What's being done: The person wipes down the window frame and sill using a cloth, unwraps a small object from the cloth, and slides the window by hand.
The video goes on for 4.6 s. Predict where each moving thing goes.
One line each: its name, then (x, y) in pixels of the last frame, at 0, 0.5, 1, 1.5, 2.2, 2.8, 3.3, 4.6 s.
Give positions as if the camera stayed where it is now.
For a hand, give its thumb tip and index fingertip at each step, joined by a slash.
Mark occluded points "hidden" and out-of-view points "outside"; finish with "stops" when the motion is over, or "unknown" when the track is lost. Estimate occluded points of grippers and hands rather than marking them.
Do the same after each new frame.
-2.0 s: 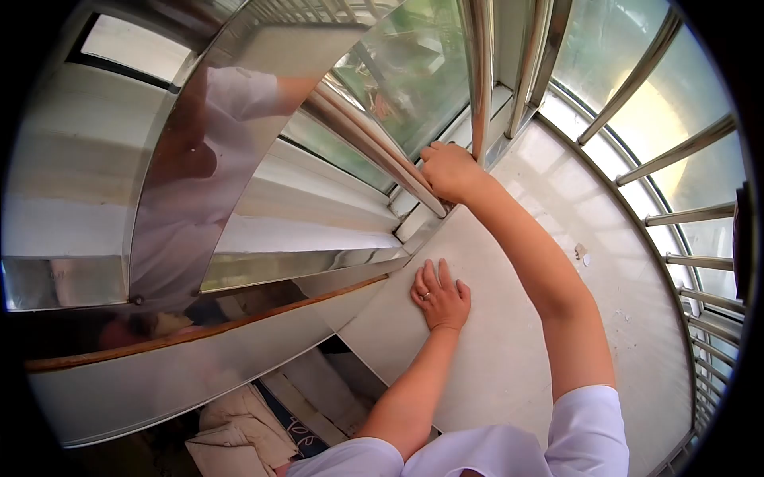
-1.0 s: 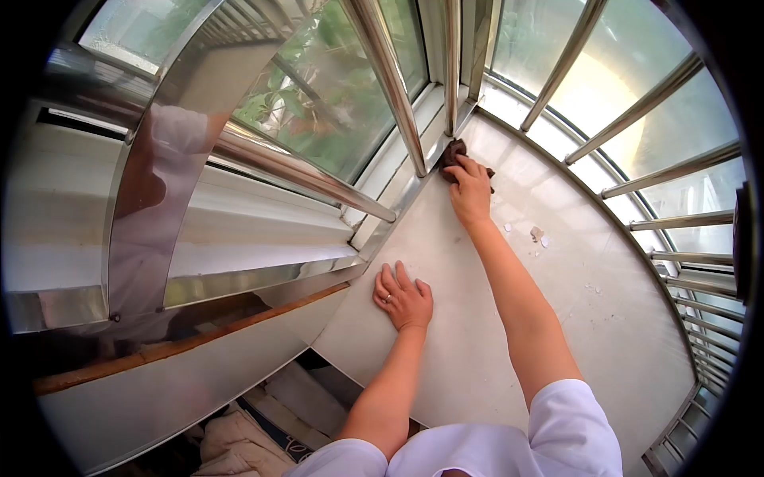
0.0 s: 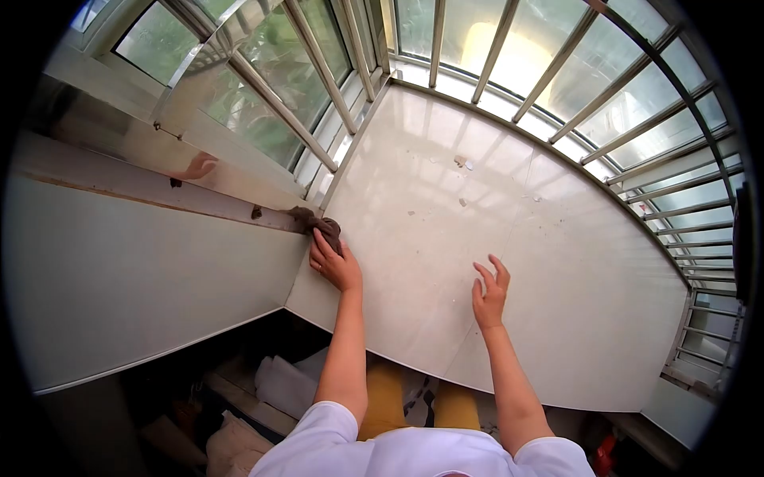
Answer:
dark brown cloth: (326, 233) (515, 223) (491, 165) (458, 218) (525, 338) (399, 326) (494, 280) (368, 184)
left hand: (342, 242)/(320, 230) (494, 227)/(510, 207) (493, 188)/(495, 168) (447, 249)/(449, 232) (529, 349)/(533, 344) (414, 349)/(410, 335) (481, 288)/(474, 275) (394, 207)/(389, 190)
right hand: (482, 283)/(481, 267) (547, 293)/(562, 284) (545, 294)/(561, 284) (544, 296)/(559, 287) (566, 305)/(568, 294) (577, 395)/(581, 387) (574, 377)/(581, 371) (571, 316)/(578, 303)

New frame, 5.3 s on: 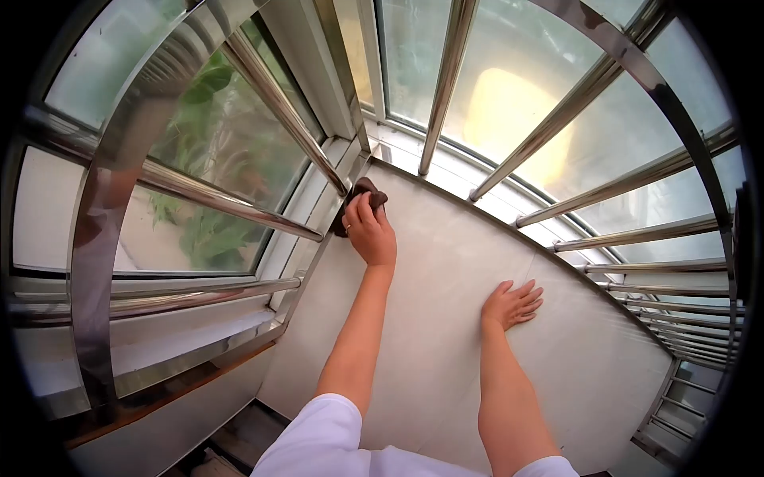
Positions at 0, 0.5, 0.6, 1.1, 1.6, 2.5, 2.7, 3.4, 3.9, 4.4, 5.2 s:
dark brown cloth: (362, 200) (417, 224) (417, 224) (417, 224) (410, 216) (384, 134) (408, 137) (415, 136) (420, 237) (416, 256) (431, 158)
left hand: (383, 210)/(371, 196) (415, 183)/(409, 164) (410, 159)/(406, 145) (403, 143)/(394, 132) (419, 231)/(415, 210) (417, 137)/(398, 127) (423, 139)/(388, 122) (412, 143)/(400, 129) (430, 245)/(410, 207) (384, 210)/(389, 207) (419, 139)/(402, 132)

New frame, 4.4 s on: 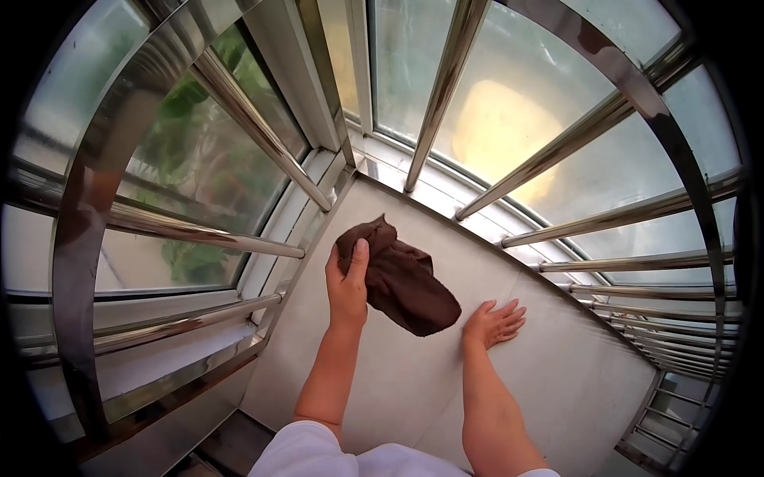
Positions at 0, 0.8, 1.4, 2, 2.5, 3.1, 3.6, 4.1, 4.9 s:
dark brown cloth: (398, 277) (417, 171) (403, 149) (381, 237) (402, 294) (411, 300) (411, 300) (403, 294) (335, 164)
left hand: (364, 238)/(370, 232) (405, 153)/(388, 145) (405, 158)/(390, 143) (375, 241)/(368, 219) (397, 306)/(406, 284) (391, 151)/(391, 153) (393, 152)/(390, 151) (405, 305)/(407, 286) (353, 168)/(331, 158)

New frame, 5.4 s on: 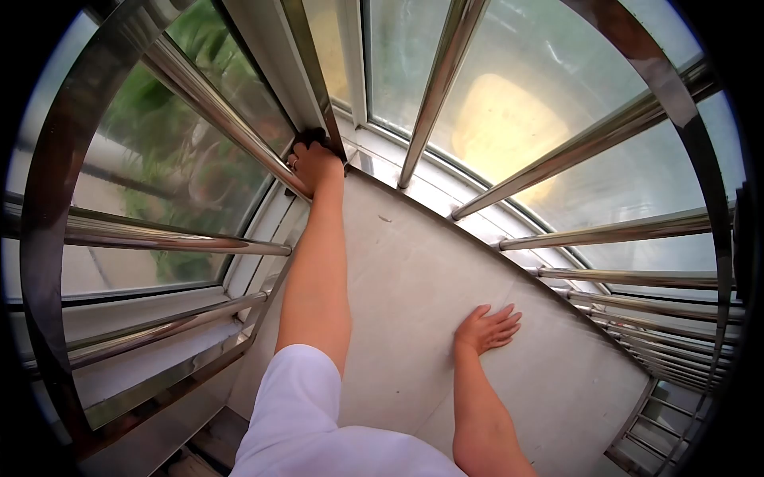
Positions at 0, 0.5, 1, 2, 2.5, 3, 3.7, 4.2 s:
dark brown cloth: (313, 143) (314, 146) (390, 206) (398, 191) (367, 151) (373, 170) (407, 298) (407, 298)
left hand: (321, 149)/(316, 147) (328, 153)/(319, 154) (381, 208)/(381, 203) (402, 212)/(399, 205) (413, 151)/(406, 152) (374, 195)/(382, 183) (448, 195)/(448, 181) (447, 186)/(449, 186)

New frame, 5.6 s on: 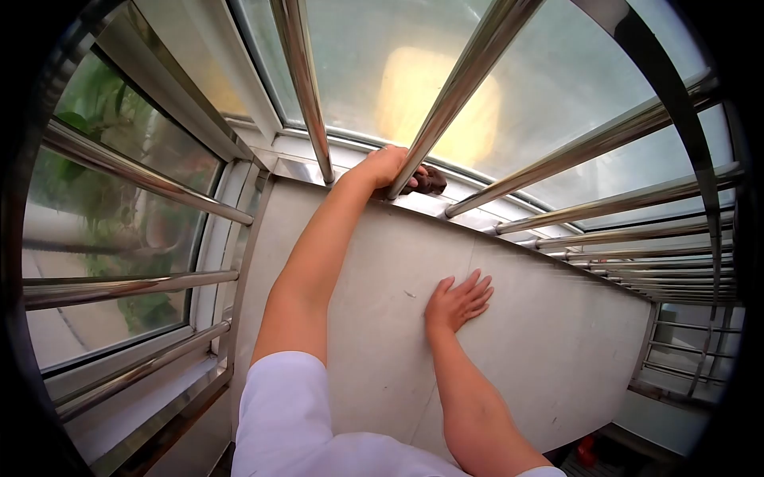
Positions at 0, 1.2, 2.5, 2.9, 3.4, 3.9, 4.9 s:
dark brown cloth: (425, 181) (448, 227) (526, 245) (472, 175) (508, 208) (567, 232) (571, 237)
left hand: (410, 183)/(420, 171) (442, 243)/(444, 229) (514, 238)/(515, 224) (486, 191)/(482, 185) (500, 207)/(492, 200) (554, 195)/(552, 213) (490, 295)/(475, 274)

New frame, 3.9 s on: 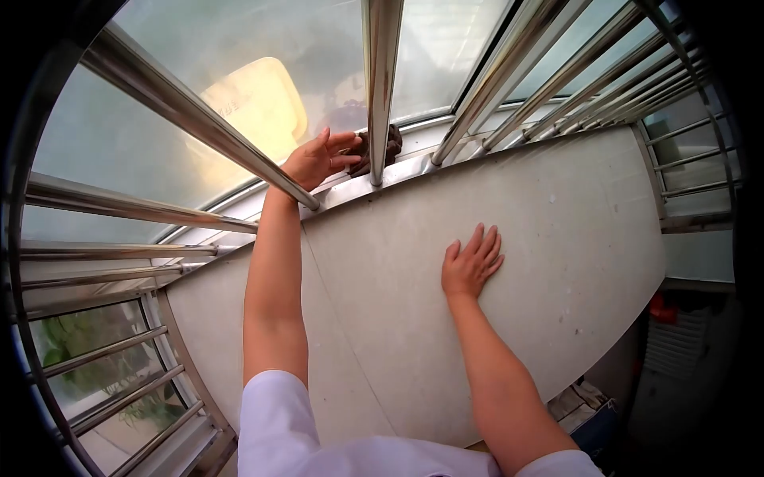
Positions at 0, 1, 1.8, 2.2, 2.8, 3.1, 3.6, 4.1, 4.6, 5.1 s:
dark brown cloth: (374, 149) (372, 155) (396, 152) (396, 147) (379, 162) (432, 216) (391, 163) (367, 236) (309, 248) (299, 291)
left hand: (328, 127)/(358, 140) (354, 271)/(314, 266) unknown
right hand: (458, 244)/(483, 226) (437, 199)/(419, 179) (388, 150)/(410, 137) (392, 146)/(421, 124) (372, 156)/(381, 143) (432, 218)/(424, 200) (405, 167)/(387, 147) (372, 215)/(359, 208) (318, 236)/(302, 234) (299, 253)/(281, 253)

